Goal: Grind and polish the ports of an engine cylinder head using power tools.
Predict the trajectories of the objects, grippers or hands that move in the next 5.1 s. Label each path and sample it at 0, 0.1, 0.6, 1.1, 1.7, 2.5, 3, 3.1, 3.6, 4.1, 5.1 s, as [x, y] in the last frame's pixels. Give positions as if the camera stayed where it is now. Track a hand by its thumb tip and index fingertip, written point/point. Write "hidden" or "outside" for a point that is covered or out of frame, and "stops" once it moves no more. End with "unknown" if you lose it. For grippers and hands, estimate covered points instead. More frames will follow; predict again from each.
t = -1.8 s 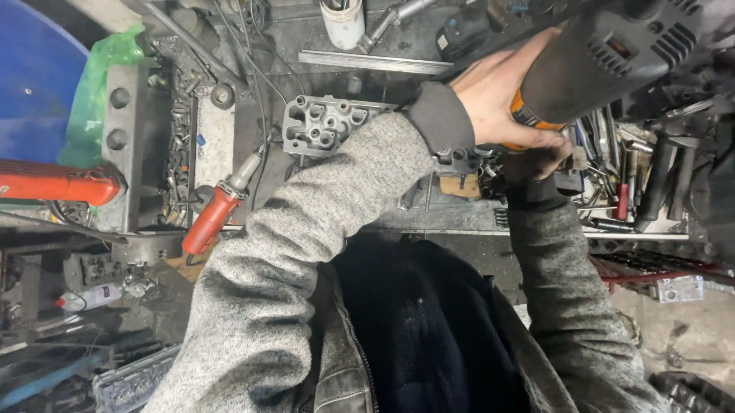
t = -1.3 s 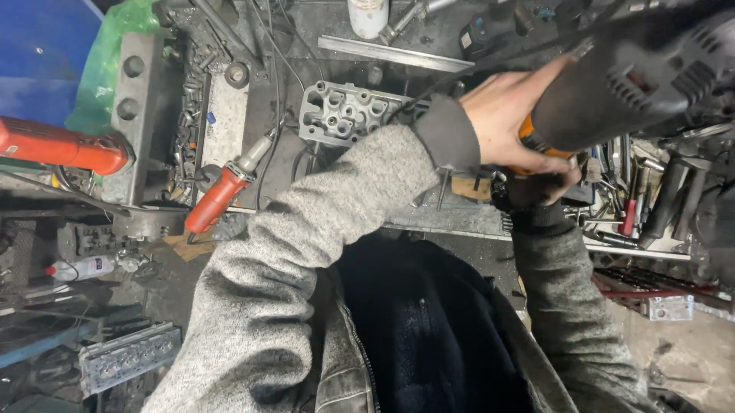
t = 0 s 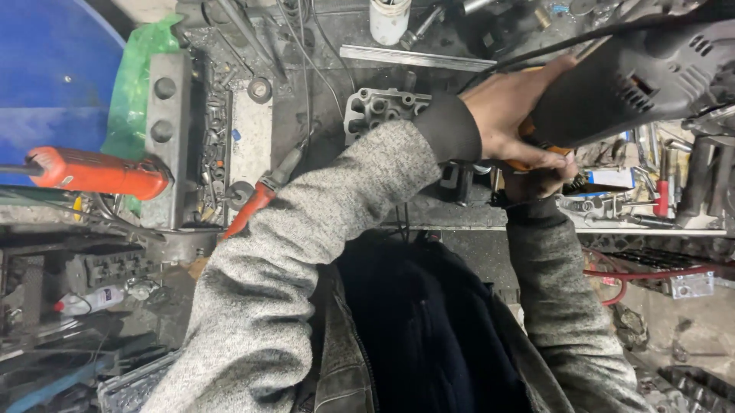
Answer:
black and orange die grinder: [614, 86] [609, 81] [599, 81] [554, 56] [416, 43] [273, 21] [319, 10] outside [254, 1] outside outside
left hand: [559, 169]/[576, 57] [555, 161]/[571, 48] [556, 159]/[569, 43] [521, 147]/[507, 39] [411, 116]/[363, 29] [284, 90]/[215, 7] [309, 83]/outside [296, 67]/outside [259, 70]/outside [291, 26]/outside [317, 26]/outside
right hand: [567, 143]/[549, 101] [559, 127]/[543, 96] [565, 125]/[556, 96] [526, 109]/[503, 73] [451, 96]/[415, 63] [330, 69]/[294, 47] [352, 60]/[319, 36] [355, 64]/[322, 41] [321, 47]/[288, 25] [325, 14]/outside [342, 3]/outside

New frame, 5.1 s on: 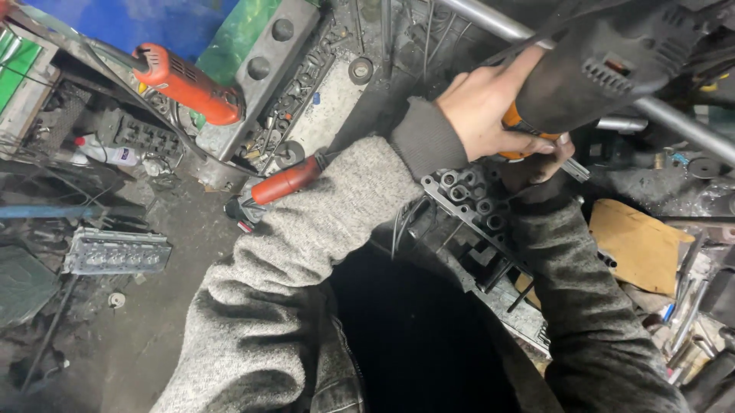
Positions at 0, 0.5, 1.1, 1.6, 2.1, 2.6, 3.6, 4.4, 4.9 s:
black and orange die grinder: [588, 75] [608, 82] [544, 85] [569, 98] [600, 98] [557, 83] [632, 103] [582, 91] [642, 136]
left hand: [547, 148]/[549, 45] [560, 154]/[568, 55] [516, 159]/[511, 65] [527, 172]/[527, 71] [557, 171]/[567, 65] [517, 160]/[509, 58] [581, 175]/[597, 77] [546, 164]/[548, 64] [597, 204]/[611, 104]
right hand: [566, 123]/[539, 82] [573, 136]/[549, 88] [533, 138]/[512, 85] [546, 150]/[524, 97] [573, 142]/[548, 97] [531, 131]/[507, 86] [597, 159]/[576, 107] [569, 138]/[534, 92] [621, 186]/[597, 131]

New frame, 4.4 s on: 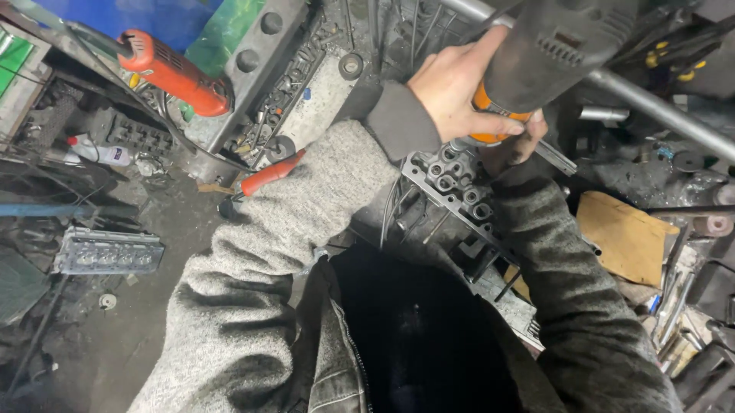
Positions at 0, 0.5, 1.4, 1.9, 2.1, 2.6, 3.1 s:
black and orange die grinder: [549, 55] [609, 97] outside [609, 113] [595, 100] [656, 149] [628, 119]
left hand: [516, 126]/[511, 25] [569, 165]/[575, 64] [664, 245]/[716, 152] [563, 182]/[586, 79] [549, 175]/[564, 72] [601, 207]/[638, 103] [584, 189]/[617, 79]
right hand: [542, 105]/[508, 65] [594, 150]/[571, 100] [671, 218]/[651, 159] [588, 168]/[569, 113] [578, 160]/[558, 103] [631, 190]/[614, 136] [603, 168]/[585, 118]

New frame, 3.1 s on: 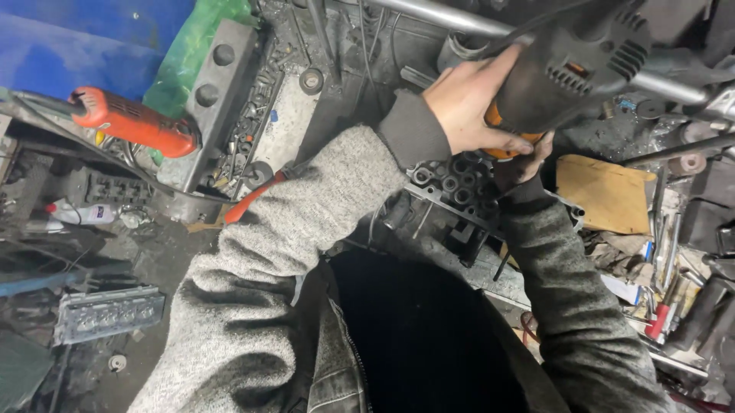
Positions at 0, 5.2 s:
black and orange die grinder: [560, 75] [668, 107]
left hand: [526, 148]/[532, 35] [599, 171]/[634, 53]

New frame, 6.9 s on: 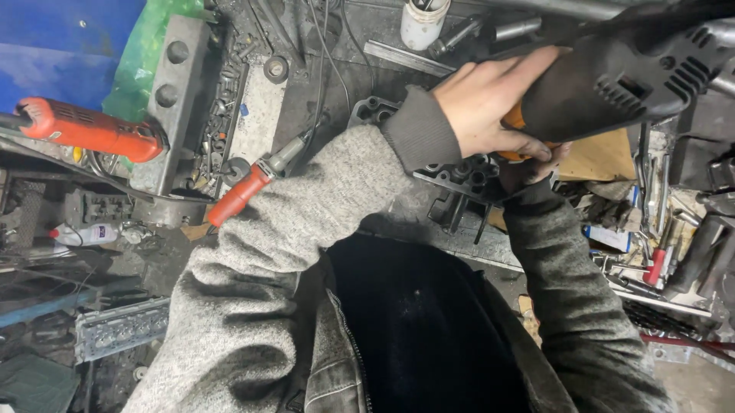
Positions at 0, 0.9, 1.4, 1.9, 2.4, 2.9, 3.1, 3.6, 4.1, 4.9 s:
black and orange die grinder: [606, 86] [621, 62] [565, 39] [544, 36] [634, 75] [578, 58] [589, 63] [646, 77] [687, 93] [706, 110]
left hand: [546, 152]/[563, 47] [555, 128]/[567, 16] [516, 113]/outside [511, 105]/outside [582, 147]/[601, 31] [544, 136]/[548, 24] [546, 139]/[548, 26] [583, 144]/[609, 30] [625, 164]/[669, 39] [640, 184]/[681, 67]
right hand: [576, 132]/[547, 79] [571, 112]/[545, 65] [551, 98]/[522, 55] [550, 96]/[522, 53] [607, 135]/[591, 94] [575, 121]/[539, 82] [583, 124]/[547, 81] [612, 138]/[585, 92] [642, 155]/[630, 109] [619, 175]/[612, 130]

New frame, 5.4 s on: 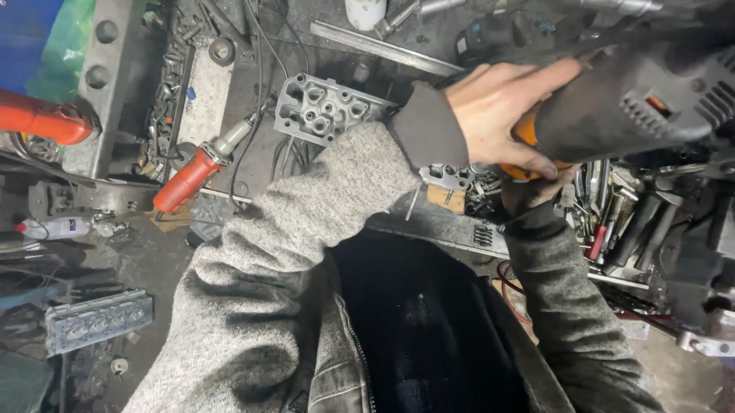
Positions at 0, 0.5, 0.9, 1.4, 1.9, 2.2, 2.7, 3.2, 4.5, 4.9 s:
black and orange die grinder: [626, 106] [599, 111] [584, 93] [573, 97] [611, 57] [605, 64] [609, 71] [629, 63] [627, 77] [608, 37]
left hand: [551, 170]/[584, 65] [527, 177]/[568, 69] [515, 165]/[552, 54] [500, 156]/[549, 55] [531, 127]/[583, 2] [528, 130]/[575, 8] [533, 136]/[584, 17] [548, 132]/[601, 12] [544, 140]/[600, 25] [530, 109]/outside
right hand: [578, 163]/[562, 115] [569, 171]/[544, 119] [547, 155]/[537, 108] [541, 158]/[533, 110] [553, 187]/[546, 141] [550, 185]/[543, 137] [556, 180]/[549, 132] [566, 178]/[558, 128] [572, 178]/[563, 128] [544, 100]/[534, 54]

